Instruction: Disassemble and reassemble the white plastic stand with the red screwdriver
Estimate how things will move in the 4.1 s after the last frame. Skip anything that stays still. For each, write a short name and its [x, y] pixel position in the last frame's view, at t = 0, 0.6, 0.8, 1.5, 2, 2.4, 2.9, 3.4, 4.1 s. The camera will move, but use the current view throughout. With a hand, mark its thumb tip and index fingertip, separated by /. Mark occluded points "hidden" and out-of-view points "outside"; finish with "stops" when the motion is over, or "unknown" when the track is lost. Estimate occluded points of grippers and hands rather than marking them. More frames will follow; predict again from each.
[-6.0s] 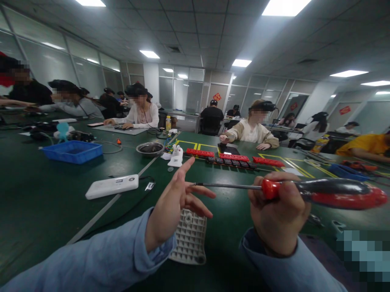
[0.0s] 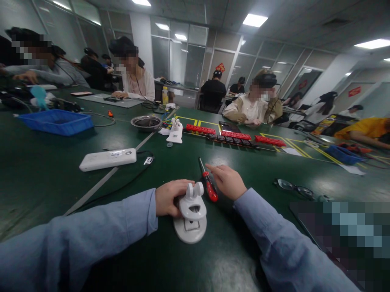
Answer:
white plastic clip stand: [191, 217] [191, 215] [192, 216] [192, 211] [193, 186] [207, 157] [206, 153] [211, 171] [186, 210]
small white plastic hinge piece: [194, 191] [195, 187] [195, 189] [228, 184] [242, 181] stops
round metal washer: hidden hidden hidden hidden hidden hidden [195, 177] [176, 169] hidden
left hand: [187, 215]/[201, 193] [186, 212]/[197, 198] [187, 213]/[198, 197] [184, 214]/[189, 169] [194, 181]/[191, 137] [172, 149]/[191, 157] [192, 163]/[203, 162] [174, 163]/[178, 161] [166, 155]/[173, 154]
right hand: [211, 174]/[204, 166] [193, 161]/[196, 188] [189, 159]/[194, 187] [220, 161]/[223, 167] [200, 161]/[191, 170] [221, 142]/[216, 143] [212, 146]/[222, 138] [223, 151]/[217, 151] [194, 181]/[196, 176]

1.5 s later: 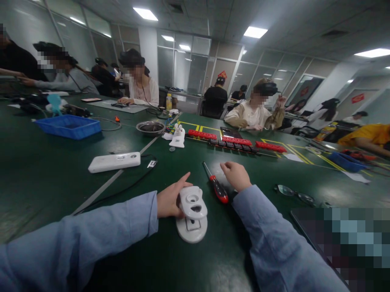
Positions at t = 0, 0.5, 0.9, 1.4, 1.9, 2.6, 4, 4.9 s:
white plastic clip stand: [192, 214] [193, 189] [207, 161] [206, 158] [211, 175] [186, 213] stops
small white plastic hinge piece: [227, 188] [241, 186] stops
round metal washer: hidden hidden hidden [195, 181] [178, 172] hidden [189, 175] hidden
left hand: [185, 217]/[190, 173] [194, 184]/[193, 142] [174, 153]/[192, 161] [193, 167]/[203, 166] [176, 167]/[179, 165] [169, 159]/[175, 158] [186, 175]/[190, 173] [178, 187]/[183, 187]
right hand: [220, 166]/[223, 171] [201, 165]/[192, 174] [220, 147]/[216, 148] [212, 152]/[222, 144] [222, 156]/[217, 156] [195, 184]/[197, 179] [190, 179]/[191, 173] unknown

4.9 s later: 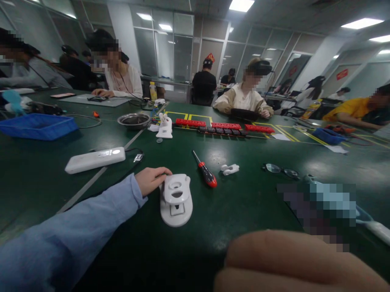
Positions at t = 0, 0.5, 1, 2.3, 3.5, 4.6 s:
white plastic clip stand: [176, 200] [179, 199] [181, 199] [172, 205] [179, 175] [178, 179]
small white plastic hinge piece: [230, 169] [224, 167] [203, 153] [179, 179] [176, 152] [176, 154]
round metal washer: hidden hidden hidden [155, 164] [186, 163] hidden
left hand: [164, 177]/[170, 176] [167, 198]/[177, 172] [173, 196]/[182, 172] unknown

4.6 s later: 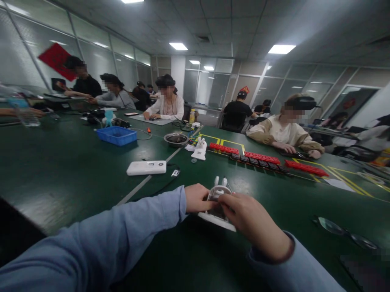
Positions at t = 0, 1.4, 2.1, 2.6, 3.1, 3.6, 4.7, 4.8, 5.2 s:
white plastic clip stand: [217, 208] [232, 175] [233, 195] [203, 231] [203, 231] hidden [215, 196] [214, 210] [215, 224]
small white plastic hinge piece: [221, 182] [214, 167] [232, 168] [209, 207] [209, 207] hidden [218, 176] hidden hidden
round metal washer: hidden hidden hidden hidden hidden [238, 185] [214, 193] hidden hidden
left hand: [218, 206]/[209, 208] [210, 177]/[218, 187] [195, 174]/[198, 176] [189, 163]/[198, 167] [204, 157]/[220, 178] unknown
right hand: [225, 204]/[219, 205] [237, 163]/[237, 159] [240, 173]/[234, 172] [212, 198]/[209, 198] [200, 188]/[199, 184] [238, 187]/[239, 189] [219, 196]/[219, 180] [216, 202]/[217, 182] [222, 203]/[221, 187]

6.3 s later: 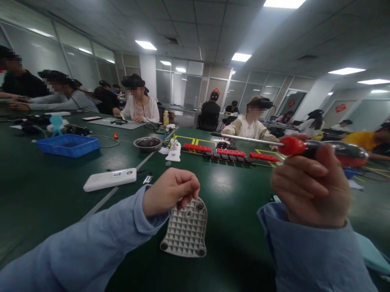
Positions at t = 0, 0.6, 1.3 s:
red and black screwdriver: [302, 148] [311, 182] [287, 176]
small dark screw: hidden [204, 208] [203, 200]
left hand: [204, 181]/[192, 197] [204, 211]/[212, 218] [204, 202]/[202, 200]
right hand: [312, 142]/[298, 140] [348, 158]/[310, 172] [300, 160]/[278, 170]

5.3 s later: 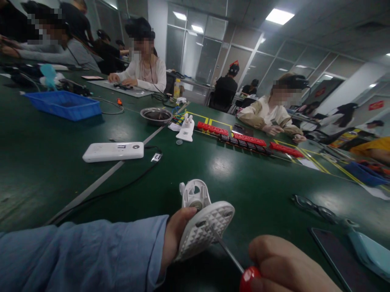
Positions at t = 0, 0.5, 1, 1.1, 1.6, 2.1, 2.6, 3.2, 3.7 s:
white plastic clip stand: hidden [201, 227] [210, 217] [210, 244] [202, 241] [201, 239] [197, 226] [231, 159] [226, 157]
red and black screwdriver: hidden hidden hidden [252, 178] [221, 192] stops
small white plastic hinge piece: hidden hidden [206, 181] [211, 191] [209, 211] [231, 206] [253, 201] [253, 201] hidden

